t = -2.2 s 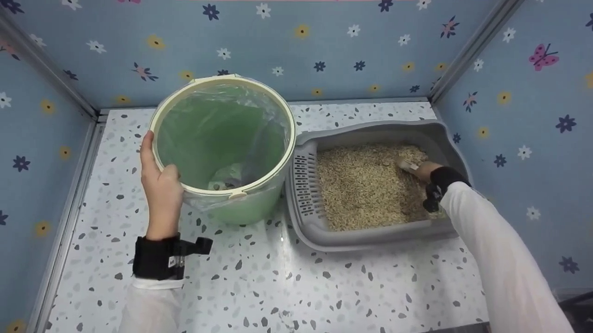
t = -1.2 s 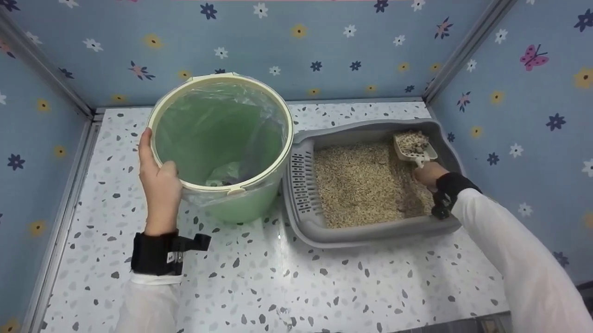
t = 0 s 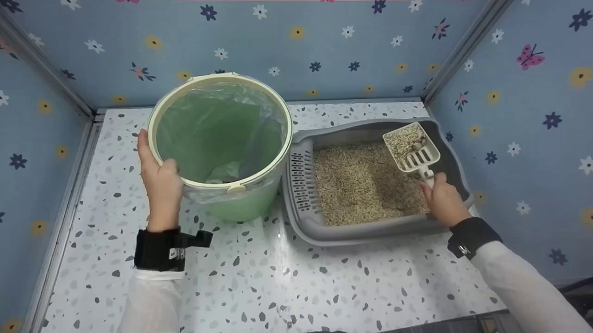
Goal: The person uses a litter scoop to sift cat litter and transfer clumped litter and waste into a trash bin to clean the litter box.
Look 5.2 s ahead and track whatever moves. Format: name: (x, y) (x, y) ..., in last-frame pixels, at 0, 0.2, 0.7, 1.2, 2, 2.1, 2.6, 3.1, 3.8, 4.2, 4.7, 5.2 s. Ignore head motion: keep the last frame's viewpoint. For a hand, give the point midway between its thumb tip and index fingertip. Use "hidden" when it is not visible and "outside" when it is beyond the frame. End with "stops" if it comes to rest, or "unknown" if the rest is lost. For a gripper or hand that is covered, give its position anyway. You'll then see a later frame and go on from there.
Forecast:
white slotted litter scoop: (413, 152) (412, 153) (414, 153) (407, 150) (405, 152) (404, 153) (405, 151) (405, 154) (379, 140) (337, 112) (269, 111) (250, 122)
right hand: (420, 178) (422, 179) (423, 179) (411, 179) (417, 178) (418, 178) (417, 177) (411, 177) (398, 164) (368, 133) (304, 113) (284, 114)

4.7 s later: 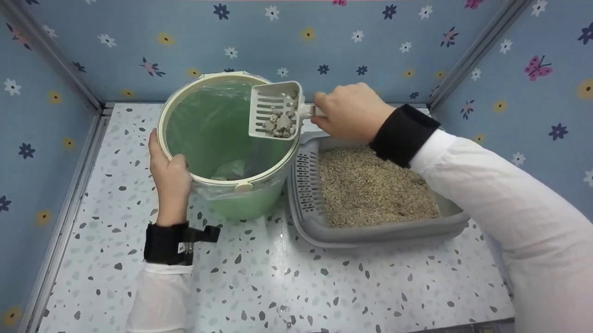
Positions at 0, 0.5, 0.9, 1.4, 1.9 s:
white slotted litter scoop: (279, 111) (260, 121) (266, 117) (336, 92) (392, 143)
right hand: (314, 114) (295, 114) (312, 117) (373, 119) (412, 158)

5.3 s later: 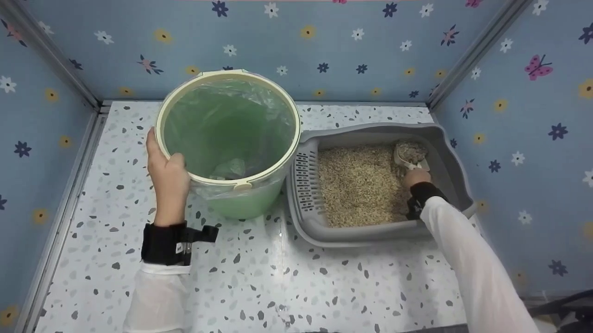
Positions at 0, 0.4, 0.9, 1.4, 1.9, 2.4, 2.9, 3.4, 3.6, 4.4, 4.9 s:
white slotted litter scoop: (410, 156) (413, 156) (415, 153) (390, 155) (381, 154) (383, 156) (396, 151) (397, 153) (399, 153) (396, 156) (402, 155)
right hand: (402, 176) (401, 175) (403, 170) (393, 173) (388, 170) (397, 173) (409, 177) (411, 180) (409, 182) (406, 184) (415, 183)

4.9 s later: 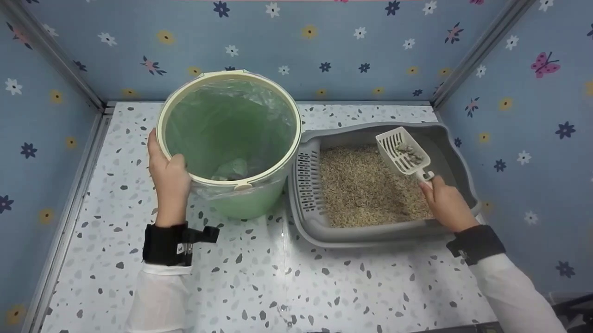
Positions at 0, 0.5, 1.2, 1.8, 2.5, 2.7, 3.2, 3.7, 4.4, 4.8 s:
white slotted litter scoop: (405, 154) (402, 152) (393, 158) (349, 120) (278, 104) (264, 106) (258, 109) (295, 85) (360, 128) (368, 162)
right hand: (418, 183) (422, 181) (411, 184) (379, 144) (316, 108) (306, 107) (304, 111) (344, 98) (387, 147) (389, 169)

